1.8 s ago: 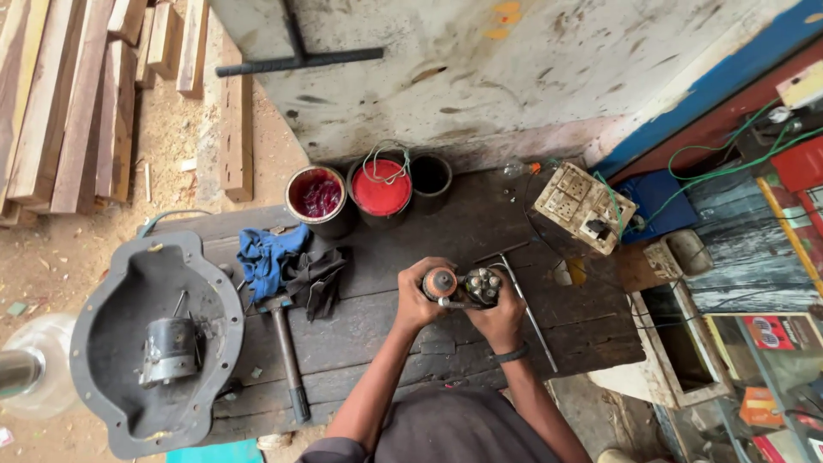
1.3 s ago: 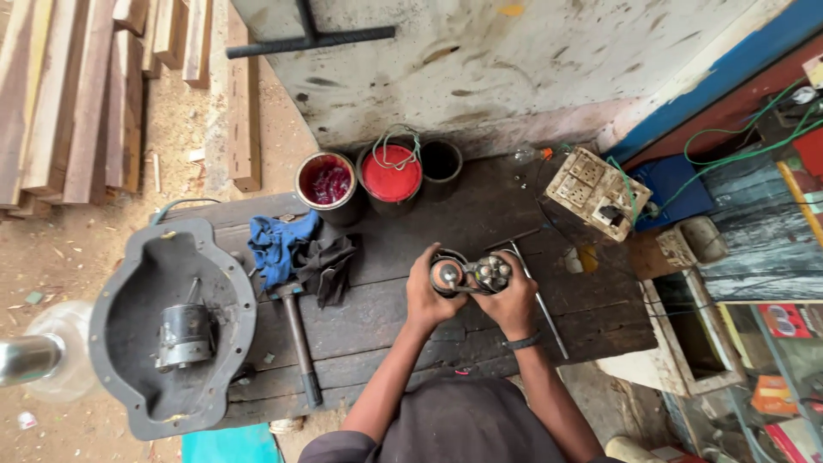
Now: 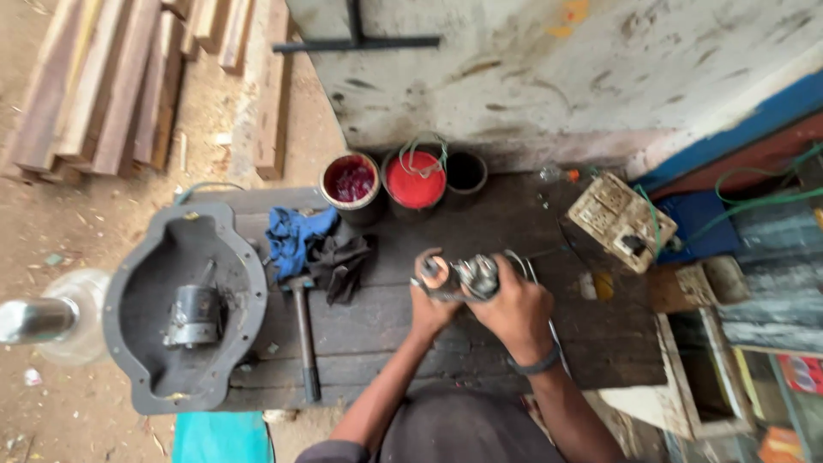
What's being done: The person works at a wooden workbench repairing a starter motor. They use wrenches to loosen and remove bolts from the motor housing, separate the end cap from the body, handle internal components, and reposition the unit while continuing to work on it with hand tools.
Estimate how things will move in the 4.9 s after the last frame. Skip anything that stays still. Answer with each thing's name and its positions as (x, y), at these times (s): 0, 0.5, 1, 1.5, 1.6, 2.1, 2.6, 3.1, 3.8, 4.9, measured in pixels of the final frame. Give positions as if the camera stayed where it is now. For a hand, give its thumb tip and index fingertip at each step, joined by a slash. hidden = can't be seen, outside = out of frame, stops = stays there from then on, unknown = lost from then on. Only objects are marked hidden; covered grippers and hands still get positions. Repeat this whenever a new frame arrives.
starter motor body with armature: (444, 278) (474, 332) (462, 341) (463, 331) (464, 332) (463, 334) (468, 333) (470, 332) (461, 321) (468, 325)
silver offset ring wrench: (518, 261) (437, 276) (445, 268) (518, 343) (490, 332) (468, 328) (470, 307) (520, 313) (524, 317) (491, 231)
black starter solenoid: (480, 275) (481, 293) (469, 293) (463, 283) (464, 283) (462, 284) (468, 283) (471, 284) (474, 278) (482, 279)
left hand: (471, 286)/(440, 251) (469, 304)/(485, 306) (455, 313)/(481, 318) (450, 304)/(475, 312) (451, 305)/(477, 314) (448, 305)/(478, 312) (453, 303)/(481, 314) (458, 304)/(487, 313) (447, 294)/(471, 300) (460, 301)/(474, 312)
right hand: (468, 286)/(493, 261) (461, 280)/(488, 267) (478, 270)/(477, 250) (526, 359)/(526, 350) (515, 353)/(517, 337) (522, 341)/(506, 323) (517, 348)/(501, 321) (546, 337)/(545, 320) (529, 345)/(517, 342) (470, 280)/(496, 267)

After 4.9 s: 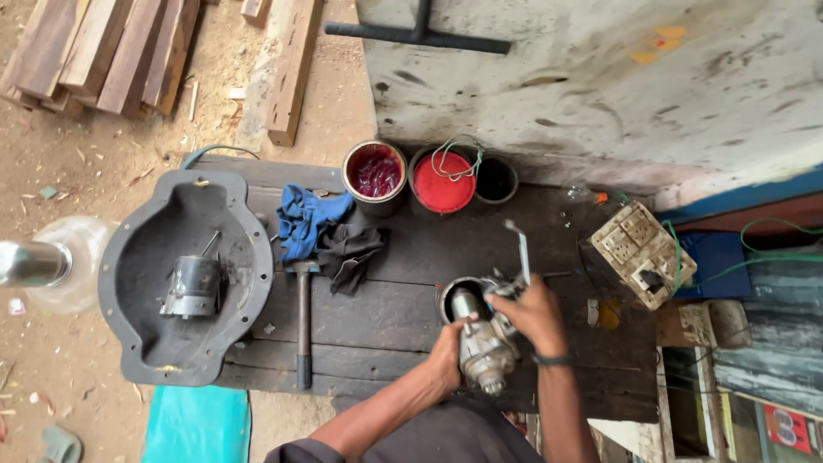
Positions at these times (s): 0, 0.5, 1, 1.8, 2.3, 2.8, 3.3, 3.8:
starter motor body with armature: (481, 342) (478, 322) (479, 312) (486, 306) (487, 309) (490, 305) (491, 309) (493, 299)
silver offset ring wrench: (523, 255) (572, 293) (559, 298) (523, 348) (520, 359) (524, 350) (533, 365) (533, 365)
black starter solenoid: (502, 297) (513, 298) (510, 296) (515, 301) (516, 307) (519, 303) (520, 311) (520, 304)
left hand: (475, 316)/(488, 329) (471, 302)/(441, 285) (481, 308)/(459, 287) (493, 329)/(494, 290) (491, 327)/(495, 289) (493, 328)/(495, 295) (493, 333)/(502, 307) (501, 329)/(476, 290)
right hand: (490, 297)/(517, 286) (519, 304)/(534, 296) (519, 301)/(527, 296) (524, 364)/(534, 358) (506, 354)/(525, 328) (516, 339)/(520, 335) (517, 292)/(542, 287) (510, 296)/(516, 283)

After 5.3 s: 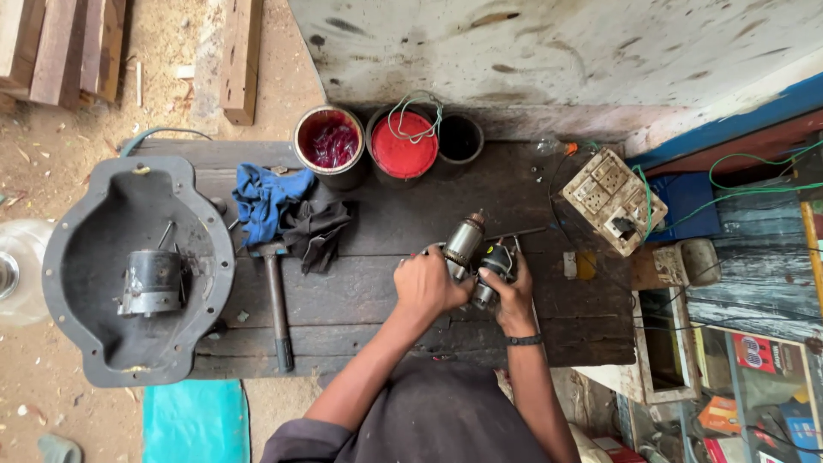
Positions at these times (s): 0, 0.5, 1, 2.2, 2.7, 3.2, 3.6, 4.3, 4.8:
starter motor body with armature: (463, 262) (452, 263) (434, 256) (446, 261) (446, 261) (446, 261) (439, 259) (418, 248) (409, 245)
hammer with metal handle: (276, 305) (276, 305) (276, 305) (274, 297) (286, 315) (409, 371) (466, 392) (494, 388) (502, 385)
black starter solenoid: (495, 268) (504, 267) (478, 267) (489, 286) (489, 286) (489, 286) (475, 283) (453, 271) (443, 266)
left hand: (470, 280)/(434, 261) (467, 283)/(417, 231) (452, 282)/(407, 229) (297, 317)/(269, 318) (307, 335)/(295, 338) (394, 395)/(380, 390) (452, 301)/(447, 230) (453, 289)/(449, 235) (450, 291)/(450, 236)
right hand: (482, 274)/(495, 248) (481, 282)/(515, 238) (457, 283)/(486, 242) (478, 324)/(531, 284) (432, 336)/(427, 326) (395, 345)/(400, 351) (449, 358)/(448, 362) (460, 346)/(460, 349) (467, 344)/(470, 344)

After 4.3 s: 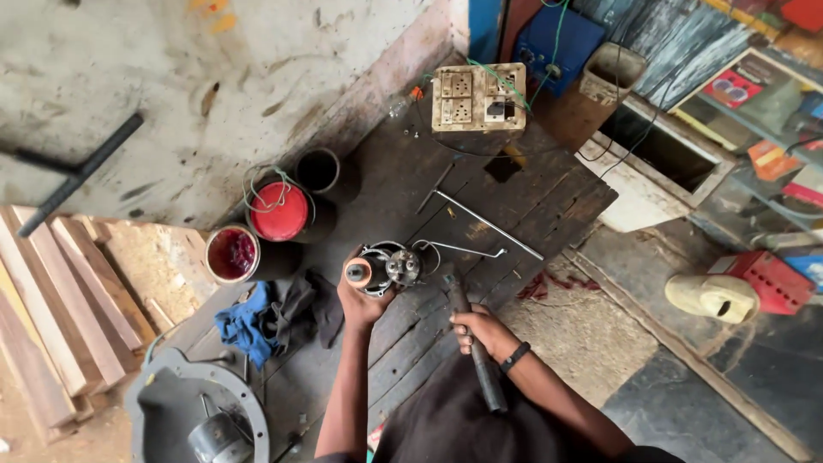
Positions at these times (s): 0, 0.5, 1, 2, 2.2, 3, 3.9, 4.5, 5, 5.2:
starter motor body with armature: (374, 270) (364, 274) (362, 272) (382, 279) (387, 275) (395, 266) (394, 264) (389, 260) (398, 273) (397, 266)
hammer with metal handle: (472, 334) (467, 329) (493, 341) (499, 274) (477, 294) (464, 280) (472, 308) (447, 270) (461, 286) (467, 301)
black starter solenoid: (403, 266) (393, 270) (398, 270) (402, 247) (399, 246) (395, 247) (388, 242) (380, 235) (386, 252) (382, 247)
left hand: (396, 284)/(361, 250) (396, 288)/(363, 250) (396, 285)/(366, 250) (383, 276)/(368, 294) (384, 271)/(369, 287) (390, 271)/(369, 279) (389, 268)/(370, 273) (390, 270)/(370, 270) (387, 267)/(364, 273) (389, 269)/(370, 277)
right hand: (452, 317)/(456, 318) (453, 311)/(458, 309) (475, 323)/(479, 322) (490, 292)/(492, 273) (471, 306)/(478, 288) (474, 287)/(477, 262) (480, 311)/(474, 277) (461, 281)/(468, 258) (477, 293)/(478, 269) (480, 295)/(475, 276)

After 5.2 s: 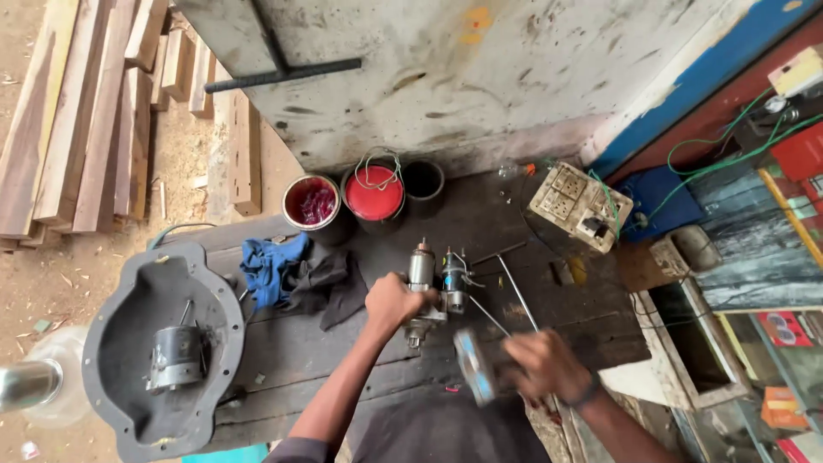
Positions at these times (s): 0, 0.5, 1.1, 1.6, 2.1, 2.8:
starter motor body with armature: (424, 293) (427, 288) (424, 290) (420, 275) (420, 292) (418, 300)
hammer with metal handle: (502, 368) (498, 324) (534, 334) (529, 318) (519, 308) (514, 313)
black starter solenoid: (454, 275) (453, 265) (434, 248) stops
left hand: (436, 295)/(409, 290) (439, 299)/(415, 286) (428, 296)/(410, 278) (420, 300)/(402, 241) (427, 310)/(389, 253) (418, 322)/(404, 283)
right hand: (503, 367)/(510, 348) (496, 336)/(512, 324) (531, 336)/(536, 350) (514, 313)/(532, 320) (499, 293)/(508, 289) (473, 276)/(471, 272)

